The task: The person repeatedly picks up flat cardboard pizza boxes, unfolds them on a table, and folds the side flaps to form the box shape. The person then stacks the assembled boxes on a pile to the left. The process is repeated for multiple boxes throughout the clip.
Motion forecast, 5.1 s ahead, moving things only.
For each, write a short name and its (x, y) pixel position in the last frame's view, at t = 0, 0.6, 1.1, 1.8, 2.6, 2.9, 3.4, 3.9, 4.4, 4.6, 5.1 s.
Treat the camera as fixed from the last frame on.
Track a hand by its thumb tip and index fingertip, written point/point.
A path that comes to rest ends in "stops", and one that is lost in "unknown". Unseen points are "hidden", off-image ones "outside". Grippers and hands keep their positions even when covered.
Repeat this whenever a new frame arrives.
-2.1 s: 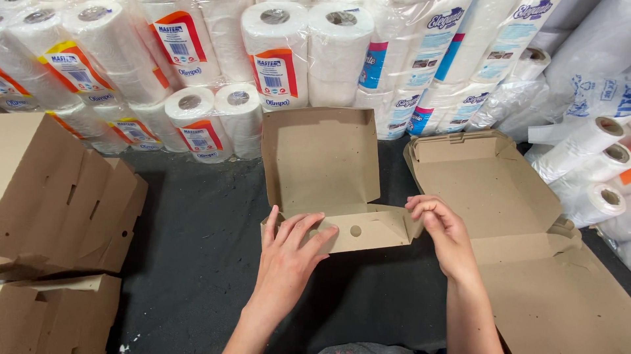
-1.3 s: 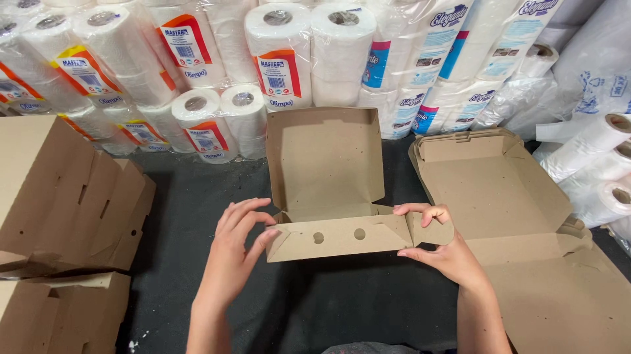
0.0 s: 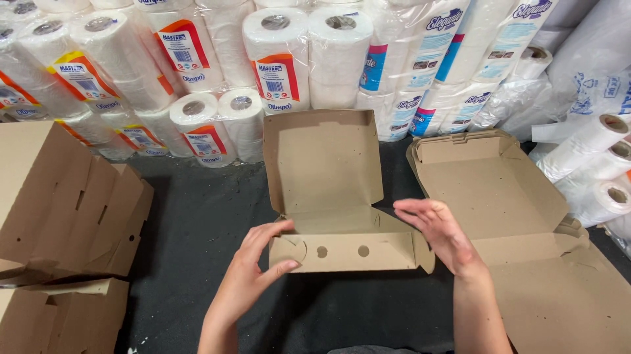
brown cardboard pizza box: (333, 205) (331, 217) (382, 194) (354, 196) (347, 200) (348, 201) (347, 199) (311, 215) (278, 227) stops
left hand: (297, 262)/(295, 225) (303, 313)/(288, 305) (327, 269)/(323, 250) (294, 251)/(305, 247) (309, 232)/(299, 238) (309, 236)/(299, 236) (293, 237)/(283, 237) (238, 268)/(233, 264) (310, 292)/(307, 271) (316, 271)/(317, 266) (317, 267)/(318, 266)
right hand: (457, 239)/(414, 209) (383, 164)/(380, 154) (479, 196)/(478, 198) (401, 231)/(426, 201) (352, 251)/(353, 246) (358, 248)/(354, 248) (364, 246)/(358, 245) (381, 255)/(378, 254) (330, 278)/(323, 274) (373, 266)/(373, 272) (388, 269)/(383, 266)

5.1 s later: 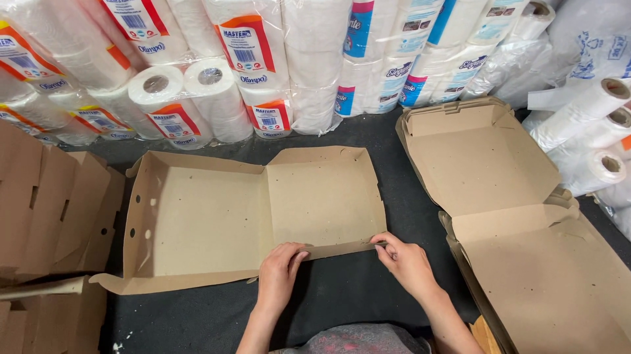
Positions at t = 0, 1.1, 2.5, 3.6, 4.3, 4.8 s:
brown cardboard pizza box: (264, 214) (267, 215) (263, 183) (265, 202) (320, 210) (322, 209)
left hand: (305, 253)/(306, 251) (301, 201)/(298, 199) (156, 267)/(167, 230) (274, 255)/(276, 256) (214, 289)/(215, 284) (203, 289)/(215, 277)
right hand: (379, 250)/(373, 247) (402, 234)/(399, 226) (320, 287)/(316, 252) (339, 239)/(340, 236) (347, 263)/(344, 257) (285, 268)/(276, 267)

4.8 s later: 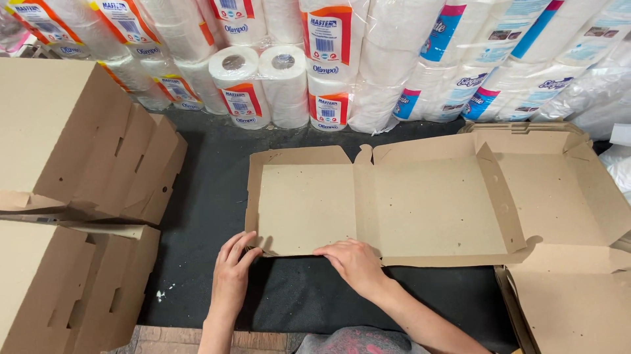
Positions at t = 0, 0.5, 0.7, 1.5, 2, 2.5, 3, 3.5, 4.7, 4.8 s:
brown cardboard pizza box: (370, 206) (371, 211) (375, 207) (376, 212) (564, 268) (594, 292) (614, 289) (589, 264) stops
brown cardboard pizza box: (47, 130) (47, 130) (47, 130) (47, 130) (47, 130) (47, 130) (47, 130) (47, 130) (47, 130) outside
left hand: (245, 259)/(258, 251) (220, 273)/(236, 256) (212, 284)/(195, 260) (271, 280)/(267, 267) (376, 251)/(371, 224) (485, 195)/(478, 163) (498, 203)/(496, 182) (430, 262)/(437, 253) outside outside
right hand: (324, 256)/(315, 254) (340, 280)/(336, 268) (444, 246)/(442, 234) (475, 264)/(476, 263) outside outside outside outside (95, 210)/(8, 206) (87, 212)/outside

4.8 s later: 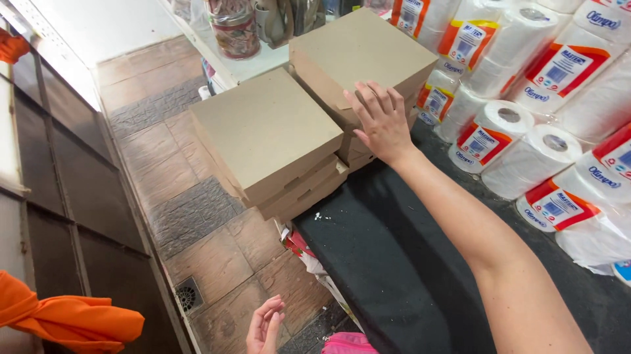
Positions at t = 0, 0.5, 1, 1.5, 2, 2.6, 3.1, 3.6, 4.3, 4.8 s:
brown cardboard pizza box: (362, 57) (384, 58) (467, 232) (544, 306) (555, 289) (562, 296) (582, 284) (570, 287) (547, 300) (545, 299)
left hand: (276, 315)/(278, 303) (291, 317)/(293, 305) (453, 299)/(449, 267) (531, 298)/(548, 258) (571, 288)/(605, 298) (585, 305)/(605, 304) (581, 314)/(613, 310) (577, 328)/(612, 298) (544, 347)/(577, 319) (538, 347)/(562, 319)
right hand: (356, 132)/(347, 91) (402, 108)/(413, 76) (540, 294)/(543, 267) outside outside outside outside outside outside outside

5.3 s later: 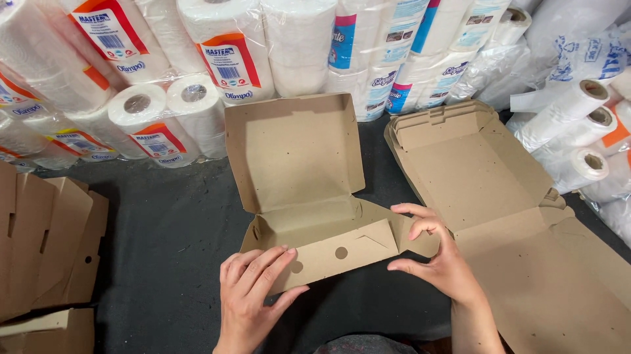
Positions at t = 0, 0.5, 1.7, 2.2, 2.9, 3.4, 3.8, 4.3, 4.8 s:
brown cardboard pizza box: (311, 208) (306, 214) (306, 217) (362, 176) (326, 197) stops
left hand: (307, 282)/(292, 251) (254, 273)/(254, 278) (296, 327)/(292, 316) (334, 276)/(325, 252) (291, 258)/(303, 250) (305, 248)/(304, 253) (306, 246)/(305, 248) (310, 245)/(308, 249) (299, 250)/(297, 250)
right hand: (389, 264)/(414, 242) (391, 269)/(398, 252) (343, 169)/(350, 151) (444, 179)/(451, 177) (372, 239)/(357, 238) (326, 259)/(323, 250) (322, 251)/(319, 245) (324, 252)/(318, 249) (348, 262)/(338, 248)

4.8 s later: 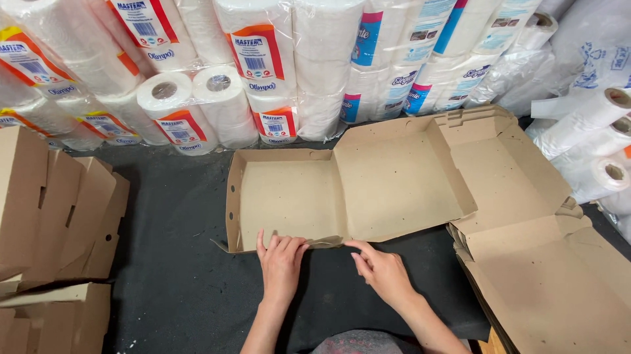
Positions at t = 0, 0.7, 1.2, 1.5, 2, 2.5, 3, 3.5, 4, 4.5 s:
brown cardboard pizza box: (337, 195) (266, 216) (267, 217) (267, 215) (265, 215) (263, 217) (261, 214) (264, 213) (273, 213) (280, 202)
left hand: (308, 243)/(305, 243) (257, 281)/(254, 270) (309, 258)/(313, 253) (309, 257)/(313, 253) (304, 256)/(309, 253) (303, 260)/(309, 258) (299, 262)/(305, 258) (294, 173)/(288, 165) (321, 155)/(319, 154) (194, 131)/(214, 108)
right hand: (355, 258)/(346, 244) (344, 257)/(341, 256) (386, 259)/(383, 250) (376, 251)/(374, 250) (372, 254)/(367, 252) (393, 246)/(389, 248) (405, 236)/(404, 226) (411, 237)/(420, 220) (451, 272)/(459, 255) (406, 287)/(396, 280)

